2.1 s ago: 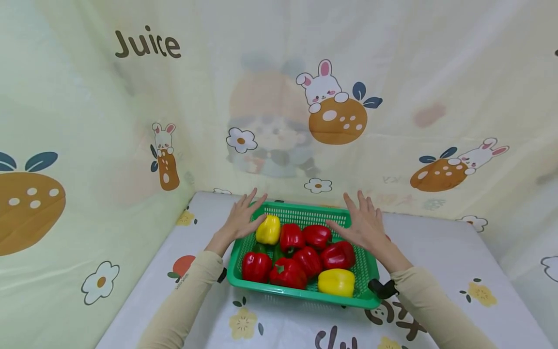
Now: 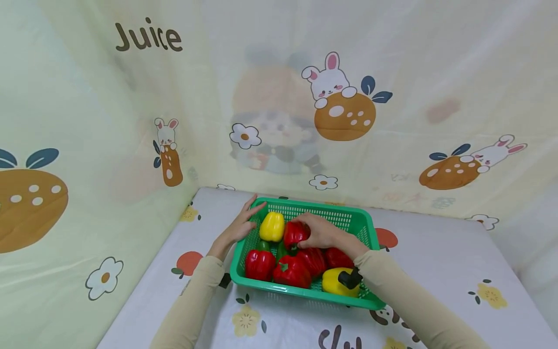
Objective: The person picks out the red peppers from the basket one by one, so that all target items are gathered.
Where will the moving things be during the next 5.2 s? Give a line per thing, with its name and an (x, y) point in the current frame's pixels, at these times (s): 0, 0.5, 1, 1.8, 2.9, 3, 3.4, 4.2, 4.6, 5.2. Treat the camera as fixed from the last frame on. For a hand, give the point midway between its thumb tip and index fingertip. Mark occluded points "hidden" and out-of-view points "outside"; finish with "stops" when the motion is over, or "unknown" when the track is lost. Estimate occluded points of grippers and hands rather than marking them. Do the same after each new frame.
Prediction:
red bell pepper: (296, 235) (303, 229) (331, 213) (386, 208) (407, 234) stops
right hand: (303, 231) (312, 218) (345, 202) (401, 200) (425, 229) (426, 230) (428, 231) (436, 222) (407, 213) (349, 223)

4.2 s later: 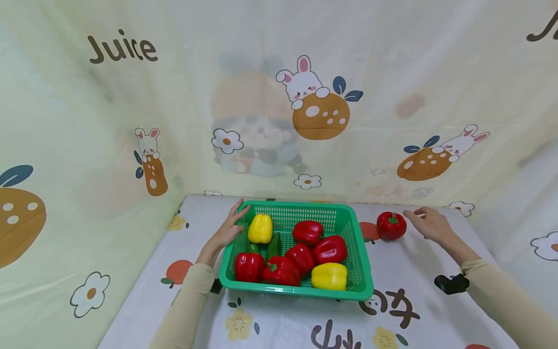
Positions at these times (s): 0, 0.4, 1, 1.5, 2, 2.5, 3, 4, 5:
red bell pepper: (308, 232) (308, 232) (308, 232) (307, 232) (307, 232) (308, 229) (315, 225) (341, 203) (401, 200)
right hand: (415, 212) (387, 206) (333, 219) (325, 229) (322, 232) (321, 223) (324, 218) (349, 195) (409, 191)

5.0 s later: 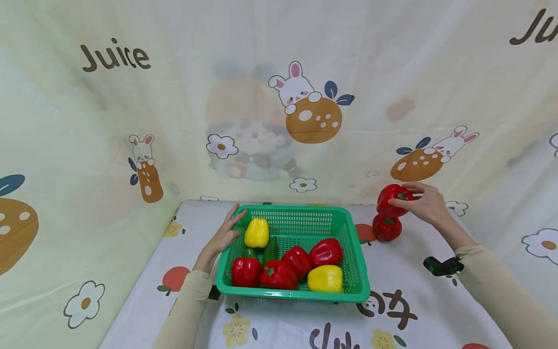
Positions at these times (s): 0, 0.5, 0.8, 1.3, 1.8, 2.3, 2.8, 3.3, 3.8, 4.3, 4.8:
red bell pepper: (394, 201) (408, 203) (413, 206) (416, 215) (412, 226) stops
right hand: (403, 192) (417, 194) (421, 198) (423, 208) (418, 219) (417, 218) (413, 209) (376, 207) (342, 222) (332, 240) (333, 245)

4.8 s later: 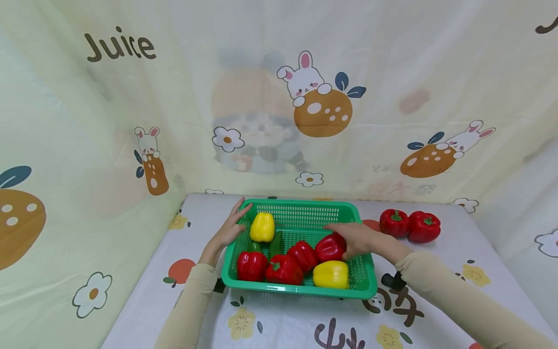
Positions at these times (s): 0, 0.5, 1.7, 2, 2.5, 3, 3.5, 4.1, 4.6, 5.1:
red bell pepper: (331, 247) (327, 244) (372, 214) (392, 218) (406, 231) (404, 242) stops
right hand: (340, 242) (336, 236) (383, 204) (401, 207) (407, 224) (404, 236) (403, 236) (403, 234) (394, 225) (358, 217)

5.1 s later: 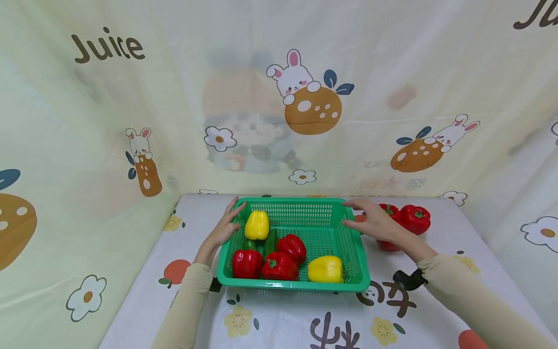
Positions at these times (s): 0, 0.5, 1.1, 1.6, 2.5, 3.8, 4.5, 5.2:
red bell pepper: (291, 248) (291, 248) (292, 251) (293, 250) (298, 241) (349, 212) (398, 210) (426, 223)
right hand: (350, 213) (311, 224) (295, 236) (293, 241) (300, 228) (355, 203) (403, 201) (432, 213)

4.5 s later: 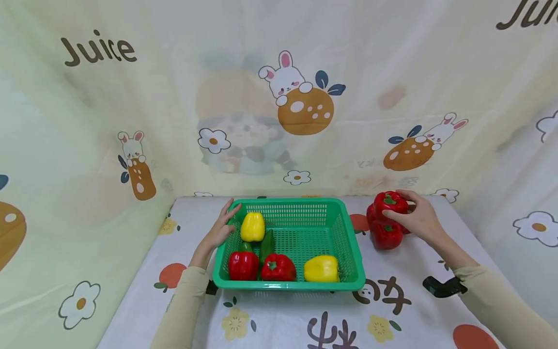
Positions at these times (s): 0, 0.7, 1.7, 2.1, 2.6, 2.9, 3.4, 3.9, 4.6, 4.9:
red bell pepper: (391, 207) (419, 220) (420, 235) (418, 238) stops
right hand: (396, 199) (425, 210) (425, 226) (422, 229) (422, 230) (421, 230) (421, 227) (417, 216) (378, 209) (354, 211)

